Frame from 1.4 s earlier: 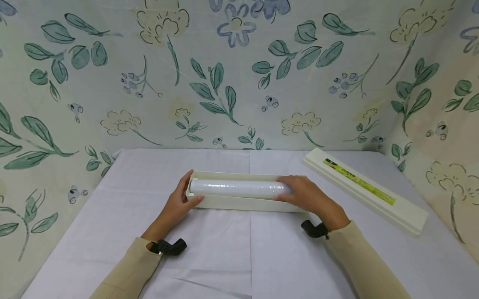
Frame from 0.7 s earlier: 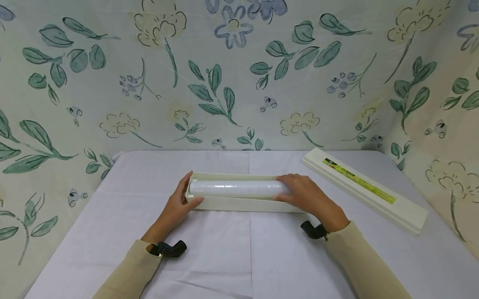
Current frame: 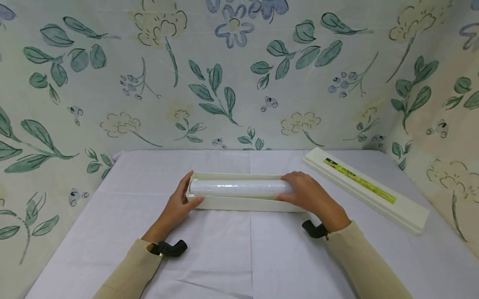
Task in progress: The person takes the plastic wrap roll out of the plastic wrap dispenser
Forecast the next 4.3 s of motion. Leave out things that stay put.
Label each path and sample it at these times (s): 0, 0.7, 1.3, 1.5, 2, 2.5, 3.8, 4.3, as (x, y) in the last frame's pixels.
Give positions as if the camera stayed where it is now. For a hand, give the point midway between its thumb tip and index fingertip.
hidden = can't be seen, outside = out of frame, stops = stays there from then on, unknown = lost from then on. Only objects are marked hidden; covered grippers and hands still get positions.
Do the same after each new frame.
plastic wrap roll: (248, 189) (248, 187) (248, 187) (248, 187) (249, 187) (251, 189) (257, 185) (263, 184)
right hand: (282, 189) (283, 187) (283, 187) (282, 188) (282, 188) (281, 190) (291, 188) (297, 187)

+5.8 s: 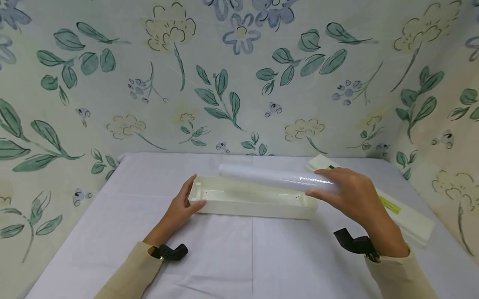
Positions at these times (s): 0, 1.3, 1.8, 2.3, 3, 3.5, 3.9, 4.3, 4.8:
plastic wrap roll: (284, 179) (306, 164) (313, 164) (316, 164) (320, 165) (322, 166) stops
right hand: (318, 184) (337, 172) (343, 172) (346, 172) (351, 172) (351, 174) stops

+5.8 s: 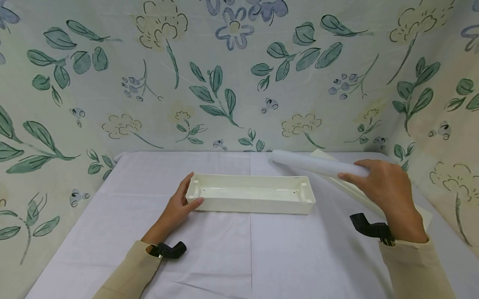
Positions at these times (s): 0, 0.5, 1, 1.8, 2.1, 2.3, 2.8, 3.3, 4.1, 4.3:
plastic wrap roll: (323, 166) (323, 168) (323, 169) (324, 170) (324, 172) (324, 172) (324, 174) (325, 176) stops
right hand: (353, 172) (353, 174) (353, 175) (353, 178) (353, 180) (353, 180) (354, 184) (353, 185) (352, 192) (352, 192)

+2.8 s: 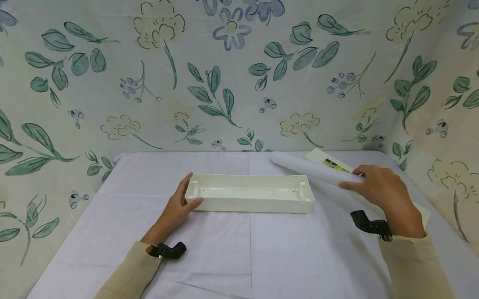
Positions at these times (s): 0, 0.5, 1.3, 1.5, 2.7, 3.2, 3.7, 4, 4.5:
right hand: (352, 183) (351, 184) (350, 191) (350, 191) (348, 192) stops

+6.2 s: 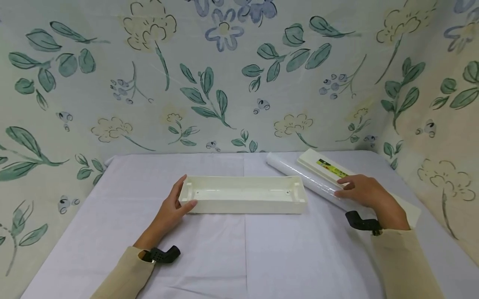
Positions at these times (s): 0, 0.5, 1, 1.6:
right hand: (342, 191) (341, 189) (339, 185) (337, 182)

